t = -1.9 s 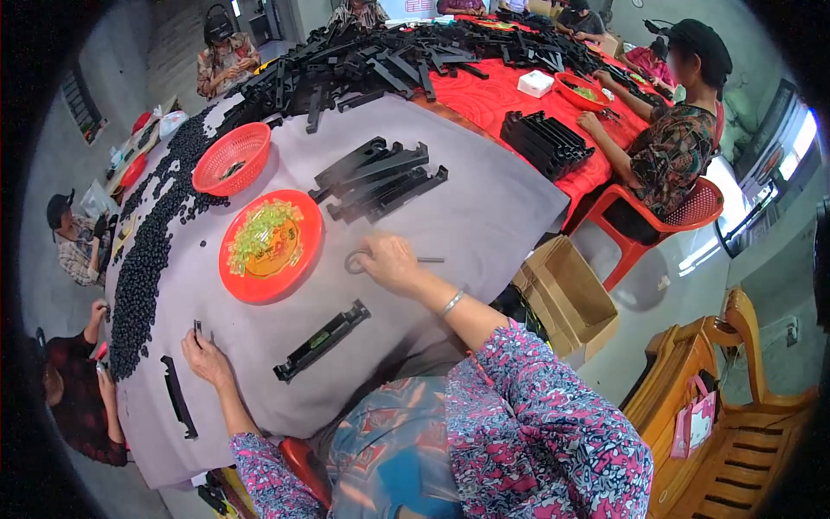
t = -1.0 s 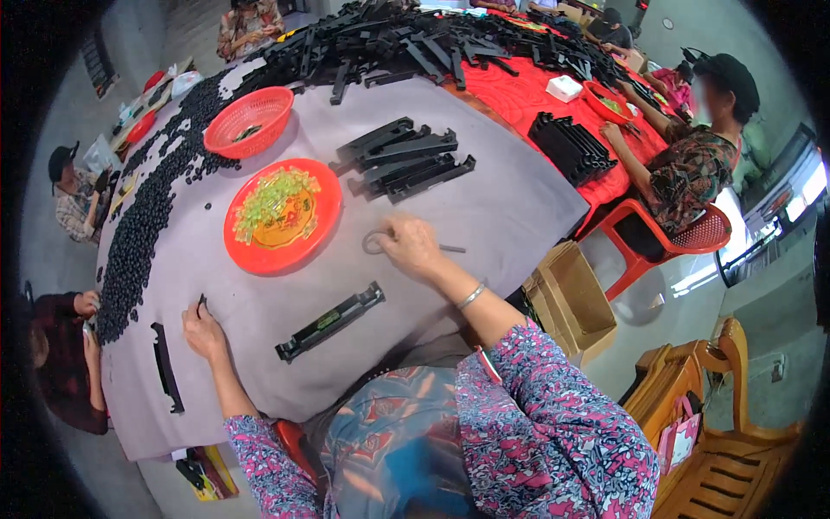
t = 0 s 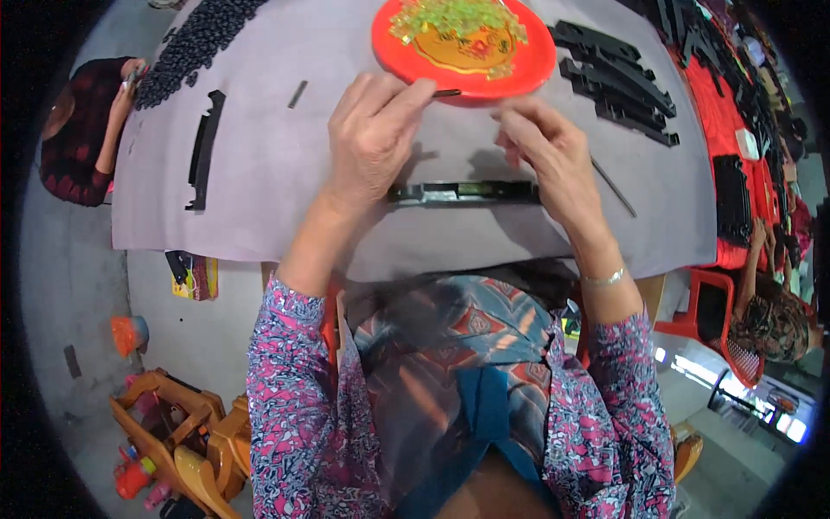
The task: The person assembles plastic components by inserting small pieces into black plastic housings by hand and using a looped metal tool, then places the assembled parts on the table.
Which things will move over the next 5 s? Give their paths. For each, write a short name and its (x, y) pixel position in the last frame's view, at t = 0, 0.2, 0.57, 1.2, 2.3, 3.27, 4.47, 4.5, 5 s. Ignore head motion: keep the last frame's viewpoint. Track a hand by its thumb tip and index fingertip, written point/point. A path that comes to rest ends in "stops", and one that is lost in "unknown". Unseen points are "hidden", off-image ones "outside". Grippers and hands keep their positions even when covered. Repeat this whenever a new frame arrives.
small thin black strip: (442, 93) (480, 118) (493, 141) (479, 190) (478, 195) (484, 198) hidden hidden hidden
left hand: (407, 105)/(422, 82) (442, 129)/(463, 112) (465, 153)/(481, 130) (462, 212)/(459, 187) (456, 219)/(453, 192) (447, 219)/(463, 205) (443, 224)/(455, 208) stops
right hand: (506, 115)/(496, 119) (495, 107)/(488, 115) (506, 133)/(506, 136) (503, 181)/(506, 181) (502, 188)/(509, 187) (502, 193)/(510, 190) (483, 218)/(478, 209) stops

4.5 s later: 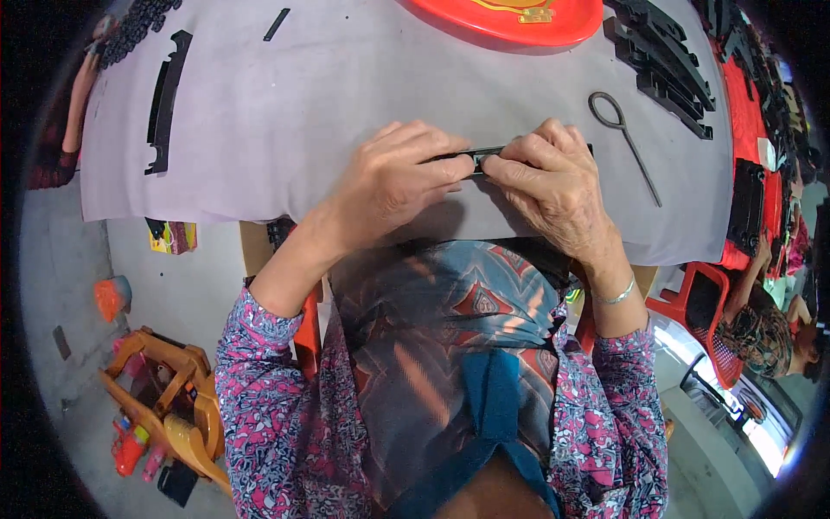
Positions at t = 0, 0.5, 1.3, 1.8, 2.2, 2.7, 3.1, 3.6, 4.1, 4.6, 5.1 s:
right hand: (499, 182)/(494, 172) (498, 184)/(493, 174) (502, 196)/(490, 180) (500, 192)/(489, 176) (503, 186)/(497, 171) (526, 176)/(525, 156) (501, 183)/(500, 165) (496, 183)/(495, 172) (503, 190)/(499, 176) (500, 188)/(494, 173) (500, 184)/(496, 170)

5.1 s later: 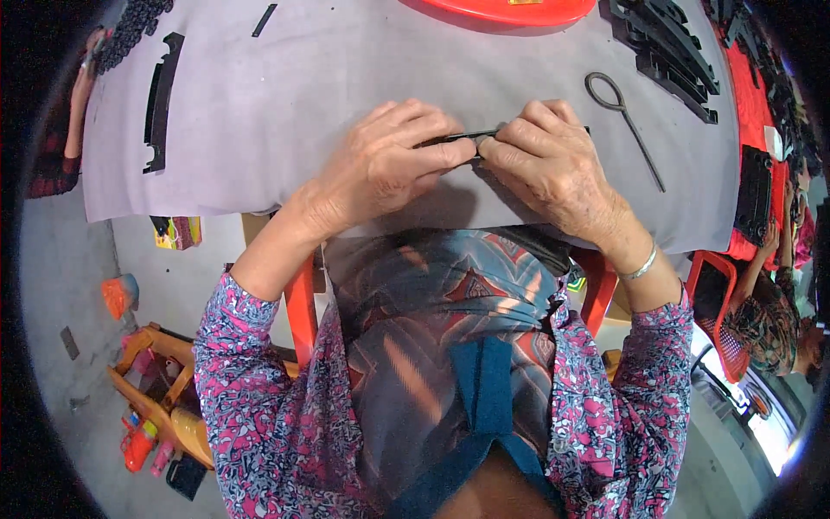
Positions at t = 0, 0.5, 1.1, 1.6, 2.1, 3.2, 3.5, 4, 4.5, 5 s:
left hand: (435, 167)/(467, 150) (430, 164)/(457, 150) (433, 163)/(458, 150) (434, 167)/(462, 151) (439, 166)/(459, 148) (442, 165)/(447, 156) (443, 165)/(449, 155) (445, 166)/(454, 152) (444, 168)/(452, 151) (436, 164)/(458, 146)
right hand: (494, 169)/(489, 153) (495, 169)/(493, 151) (535, 143)/(541, 142) (507, 137)/(517, 144) (493, 131)/(512, 146) (525, 117)/(529, 134) (527, 120)/(528, 133) (508, 124)/(508, 134) stops

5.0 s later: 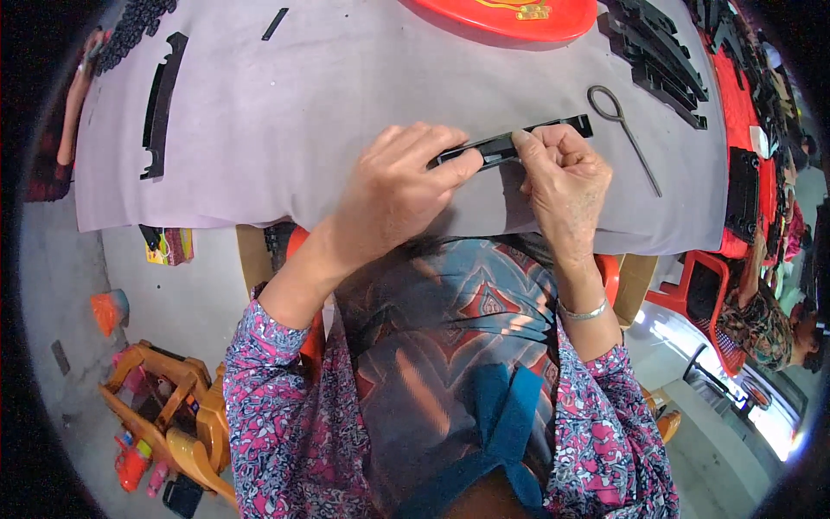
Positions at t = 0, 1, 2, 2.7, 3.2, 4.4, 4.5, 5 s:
right hand: (519, 135)/(521, 151) (515, 138)/(525, 146) (514, 141)/(527, 152) (511, 144)/(526, 156) (514, 141)/(530, 153) (525, 139)/(528, 149) (528, 141)/(531, 147) (508, 137)/(513, 131)

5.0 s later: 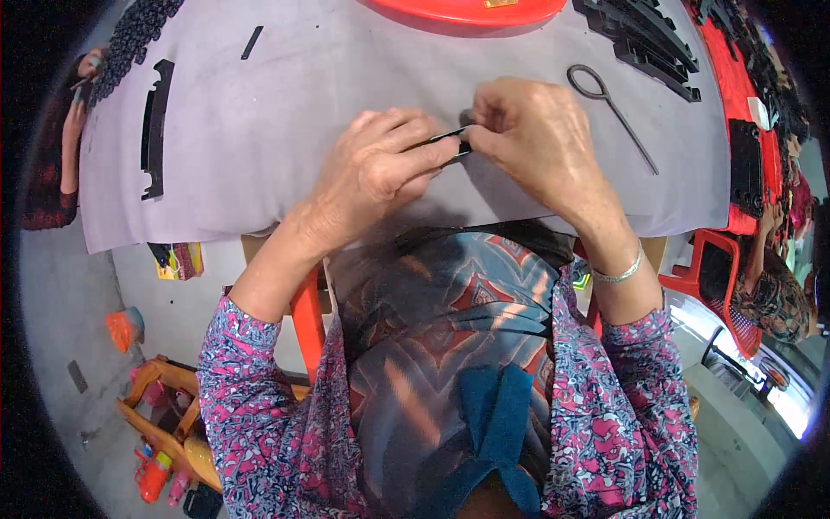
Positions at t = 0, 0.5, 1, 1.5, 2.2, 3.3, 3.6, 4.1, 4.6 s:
long black plastic housing: (462, 141) (456, 142) (456, 140) (459, 144) (493, 135) (485, 135) (483, 134) (480, 135) (469, 134)
looped metal rod tool: (619, 115) (619, 115) (619, 115) (619, 115) (618, 111) (622, 80) (594, 89) (592, 102) (511, 94)
left hand: (421, 168)/(451, 145) (425, 166)/(444, 149) (426, 165)/(442, 147) (429, 175)/(443, 148) (464, 160)/(476, 143) (464, 161)/(484, 135) stops
right hand: (485, 127)/(491, 120) (479, 123)/(477, 116) (475, 118)/(481, 110) (502, 119)/(518, 116) (613, 115)/(617, 103) (669, 37)/(636, 76) (645, 20)/(614, 83) (632, 21)/(600, 89) (488, 33)/(501, 89)

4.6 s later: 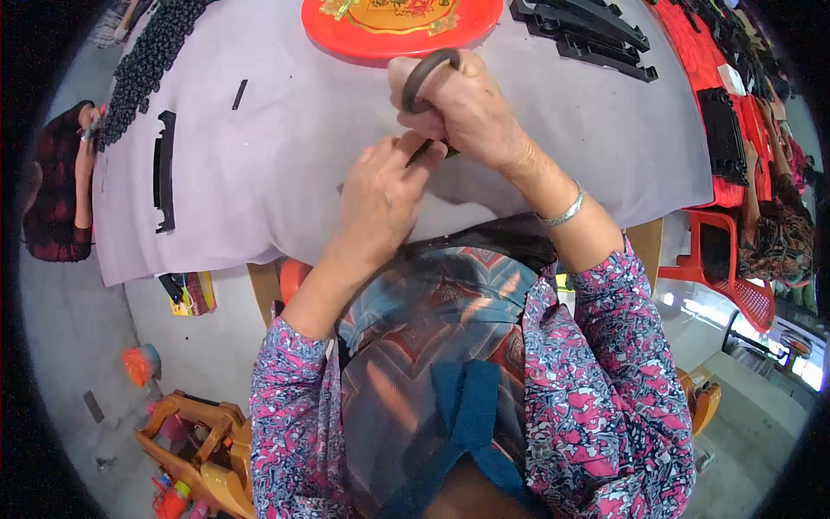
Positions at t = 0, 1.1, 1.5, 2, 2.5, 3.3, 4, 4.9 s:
looped metal rod tool: (427, 109) (525, 87) (525, 92) (519, 91) (524, 94) (517, 103) (518, 102) (525, 104)
right hand: (401, 64)/(425, 107) (550, 41)/(531, 94) (546, 49)/(527, 100) (544, 44)/(519, 99) (543, 49)/(524, 102) (534, 57)/(516, 108) (540, 53)/(509, 105) (545, 58)/(513, 115)

